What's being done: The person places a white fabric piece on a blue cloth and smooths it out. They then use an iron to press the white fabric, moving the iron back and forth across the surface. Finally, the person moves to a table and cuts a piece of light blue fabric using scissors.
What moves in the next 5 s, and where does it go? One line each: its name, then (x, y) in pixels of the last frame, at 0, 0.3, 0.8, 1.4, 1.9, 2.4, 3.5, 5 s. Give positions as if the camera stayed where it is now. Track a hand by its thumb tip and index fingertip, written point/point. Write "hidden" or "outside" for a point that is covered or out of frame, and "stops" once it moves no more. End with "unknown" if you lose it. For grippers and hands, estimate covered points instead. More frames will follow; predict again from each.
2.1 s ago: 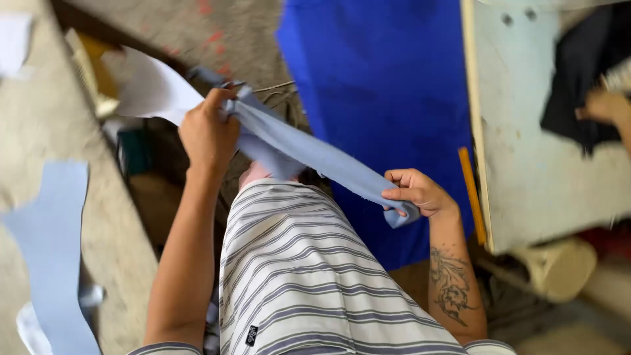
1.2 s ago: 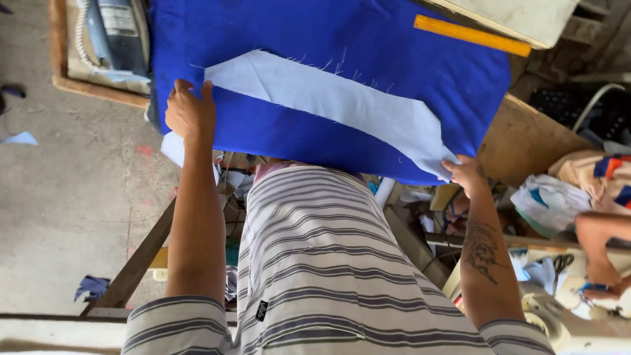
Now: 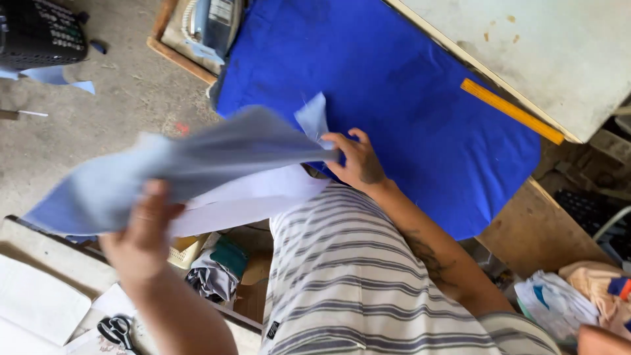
light blue fabric piece: (202, 163) (264, 167) (321, 142) (349, 145) (362, 149) (363, 144) (344, 146) (344, 146)
white fabric piece: (246, 200) (241, 195) (265, 144) (217, 171) (234, 139) (224, 138) (242, 224) (299, 40)
left hand: (153, 184)/(143, 173) (164, 166)/(168, 164) (266, 69)/(243, 66) (212, 136)/(206, 126) (281, 86)/(261, 79) (278, 73)/(272, 73) (203, 266)/(149, 227) (209, 127)/(203, 119)
right hand: (330, 161)/(324, 140) (385, 183)/(377, 161) (456, 180)/(450, 176) (468, 184)/(477, 186) (480, 196)/(486, 198) (477, 196)/(483, 197) (287, 188)/(282, 182) (325, 160)/(314, 141)

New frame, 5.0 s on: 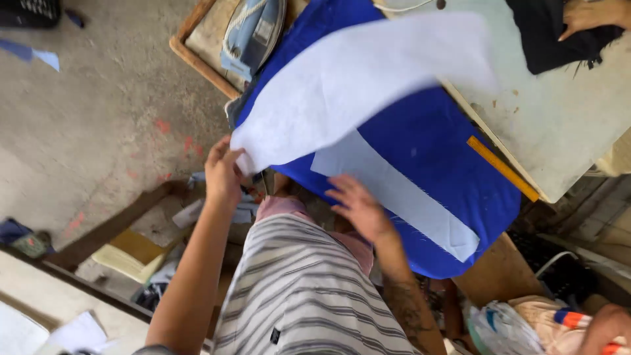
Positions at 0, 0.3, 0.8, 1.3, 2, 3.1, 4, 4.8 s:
white fabric piece: (350, 79) (323, 102) (374, 183) (402, 230) (365, 175) (368, 163) stops
left hand: (242, 148)/(232, 137) (329, 208)/(319, 191) (345, 116)/(336, 106) (345, 178)/(369, 144) (323, 115)/(320, 103) (315, 117)/(307, 97) (310, 141)/(313, 113) (306, 149)/(310, 111)
right hand: (358, 198)/(342, 175) (330, 180)/(337, 159) (417, 244)/(411, 220) (438, 260)/(429, 232) (432, 224)/(434, 225) (434, 214)/(440, 210) (439, 210)/(442, 210) (440, 214)/(442, 213)

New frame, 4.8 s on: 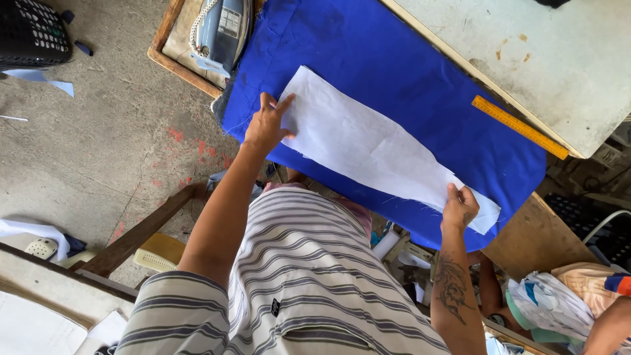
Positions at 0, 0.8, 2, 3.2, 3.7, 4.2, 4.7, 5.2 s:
white fabric piece: (363, 141) (355, 141) (356, 140) (348, 130) stops
left hand: (293, 136)/(291, 97) (279, 117)/(274, 93) (299, 128)/(319, 98) (332, 160)/(334, 107) (332, 160)/(333, 106) (281, 130)/(260, 98) (277, 130)/(260, 100) (306, 134)/(322, 99)
right hand: (453, 185)/(455, 185) (451, 187)/(455, 186) (441, 187)/(444, 187) (370, 167)/(379, 147) (395, 184)/(414, 165) stops

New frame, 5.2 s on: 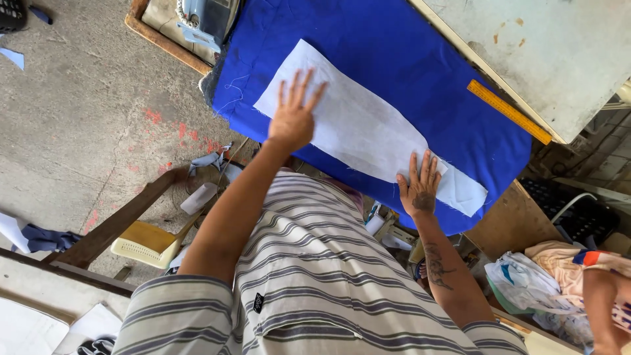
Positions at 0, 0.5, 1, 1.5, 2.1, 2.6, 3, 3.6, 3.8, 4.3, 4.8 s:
left hand: (307, 119)/(326, 83) (345, 128)/(346, 91) (308, 130)/(297, 88) (293, 123)/(279, 98) (282, 111)/(268, 93) (283, 93)/(272, 97) (280, 96)/(269, 96) (281, 95)/(267, 94) (282, 95)/(267, 94) (279, 92)/(267, 95) (278, 90)/(266, 94)
right hand: (397, 174)/(414, 152) (397, 174)/(413, 151) (396, 174)/(412, 152) (397, 168)/(413, 153) (323, 138)/(320, 125) (322, 142)/(320, 126) (322, 145)/(321, 127) (319, 140)/(322, 120) (318, 140)/(320, 116) (318, 141)/(320, 112) (317, 140)/(326, 107)

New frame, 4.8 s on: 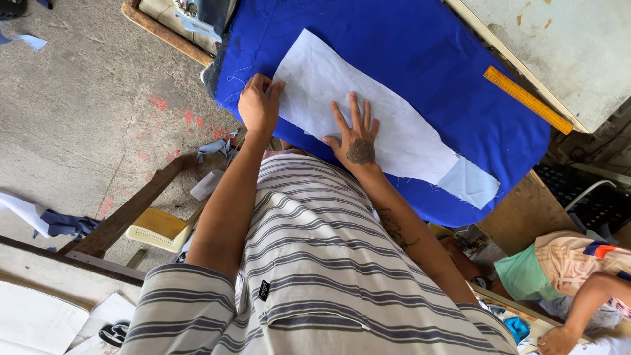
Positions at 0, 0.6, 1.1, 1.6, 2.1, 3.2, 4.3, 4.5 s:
left hand: (282, 83)/(269, 87) (322, 121)/(326, 76) (320, 130)/(330, 83) (321, 128)/(331, 82) (323, 129)/(332, 83) (321, 128)/(330, 82) (321, 130)/(328, 84) (306, 114)/(322, 83)
right hand: (322, 135)/(332, 101) (319, 139)/(332, 103) (402, 169)/(430, 158) (444, 168)/(453, 176) (455, 164)/(451, 176) (429, 161)/(441, 156) (449, 160)/(456, 161) (452, 161)/(456, 162)

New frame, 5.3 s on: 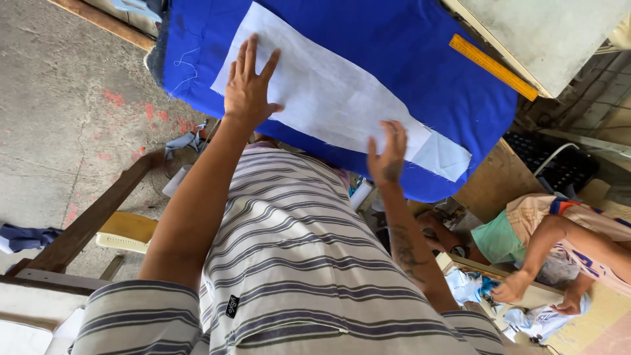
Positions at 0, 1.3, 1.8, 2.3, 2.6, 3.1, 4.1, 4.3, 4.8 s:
blue and chrome clothes iron: (140, 6) outside outside (342, 128) (350, 131) (392, 147) (403, 152) (380, 146) (330, 139)
left hand: (282, 109)/(277, 48) (272, 90)/(274, 46) (278, 108)/(263, 52) (280, 111)/(257, 65) (282, 110)/(260, 71) (282, 110)/(264, 71) (275, 112)/(266, 72) (263, 108)/(264, 72) (238, 92)/(219, 79)
right hand: (373, 135)/(380, 122) outside outside (335, 139)/(353, 150) (337, 132)/(352, 145) (387, 144)/(391, 160) (400, 156)/(406, 160) (374, 152)/(379, 149) (324, 145)/(351, 149)

